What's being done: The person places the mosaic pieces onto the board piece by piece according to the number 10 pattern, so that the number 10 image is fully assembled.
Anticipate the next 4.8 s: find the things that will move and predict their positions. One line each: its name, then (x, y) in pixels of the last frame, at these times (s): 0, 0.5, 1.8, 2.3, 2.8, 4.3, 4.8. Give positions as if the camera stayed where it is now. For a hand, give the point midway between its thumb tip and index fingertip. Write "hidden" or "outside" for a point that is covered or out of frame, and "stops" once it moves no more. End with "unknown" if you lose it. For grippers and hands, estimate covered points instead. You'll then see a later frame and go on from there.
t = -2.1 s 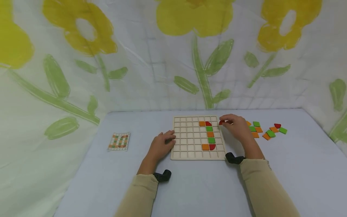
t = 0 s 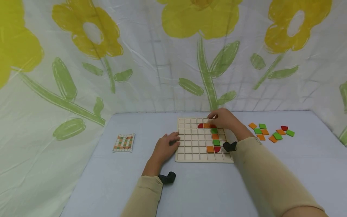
green square tile: (290, 133) hidden (289, 132) (289, 133) hidden (201, 130) (200, 131)
right hand: (206, 120) (256, 118) (286, 132) (286, 132) unknown

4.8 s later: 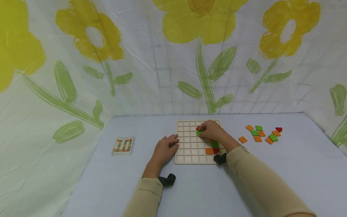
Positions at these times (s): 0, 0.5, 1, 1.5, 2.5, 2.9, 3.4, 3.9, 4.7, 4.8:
orange square tile: (243, 140) (243, 140) (243, 140) (243, 140) (242, 141) (242, 141) (242, 141) (235, 136) (201, 137) (201, 137)
right hand: (196, 134) (199, 130) (231, 123) (241, 137) (239, 141) (240, 141) (240, 142) (232, 137) (199, 136) (199, 137)

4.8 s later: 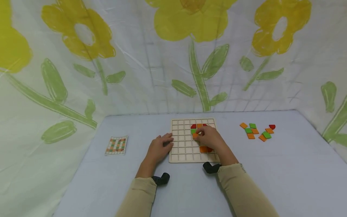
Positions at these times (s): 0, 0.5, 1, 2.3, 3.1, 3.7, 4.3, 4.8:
green square tile: (248, 130) (248, 130) (248, 130) (248, 129) (247, 129) (247, 130) (245, 131) (242, 122)
right hand: (193, 135) (192, 137) (193, 137) (240, 127) (240, 130) (242, 129) (244, 130) (238, 123)

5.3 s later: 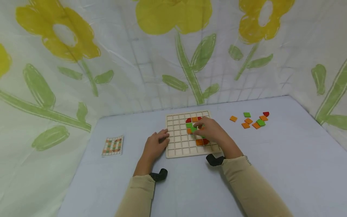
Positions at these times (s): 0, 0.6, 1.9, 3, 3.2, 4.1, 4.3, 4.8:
green square tile: (194, 129) (191, 136) stops
red quarter-circle tile: (266, 114) (266, 114) hidden (270, 120) (271, 121) (271, 123) (271, 122) (239, 122)
right hand: (191, 130) (188, 137) (253, 113) (267, 121) (267, 121) (266, 124) (266, 123) (235, 124)

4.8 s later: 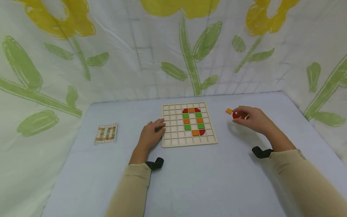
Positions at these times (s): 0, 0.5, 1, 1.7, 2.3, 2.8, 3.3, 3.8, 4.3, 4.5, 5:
red quarter-circle tile: (236, 115) (200, 125) (189, 131) stops
orange square tile: (229, 111) (229, 111) (229, 111) (229, 111) (229, 111) (229, 111) (229, 111) (229, 111) (228, 110) (220, 106) (180, 106)
right hand: (231, 117) (198, 127) (187, 134) (186, 134) (186, 135) (187, 135) (211, 114) (230, 111) (229, 111) (220, 109) (181, 108)

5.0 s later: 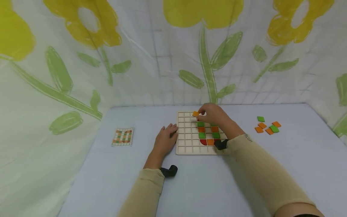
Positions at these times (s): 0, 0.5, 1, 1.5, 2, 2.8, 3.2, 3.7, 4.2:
orange square tile: (196, 113) (182, 118) stops
green square tile: (261, 119) (261, 119) (261, 119) (261, 119) (259, 118) (257, 118) (254, 118) (254, 118) (221, 113)
right hand: (196, 116) (182, 121) (180, 120) (189, 116) (250, 114) (256, 122) (255, 120) (254, 120) (224, 114)

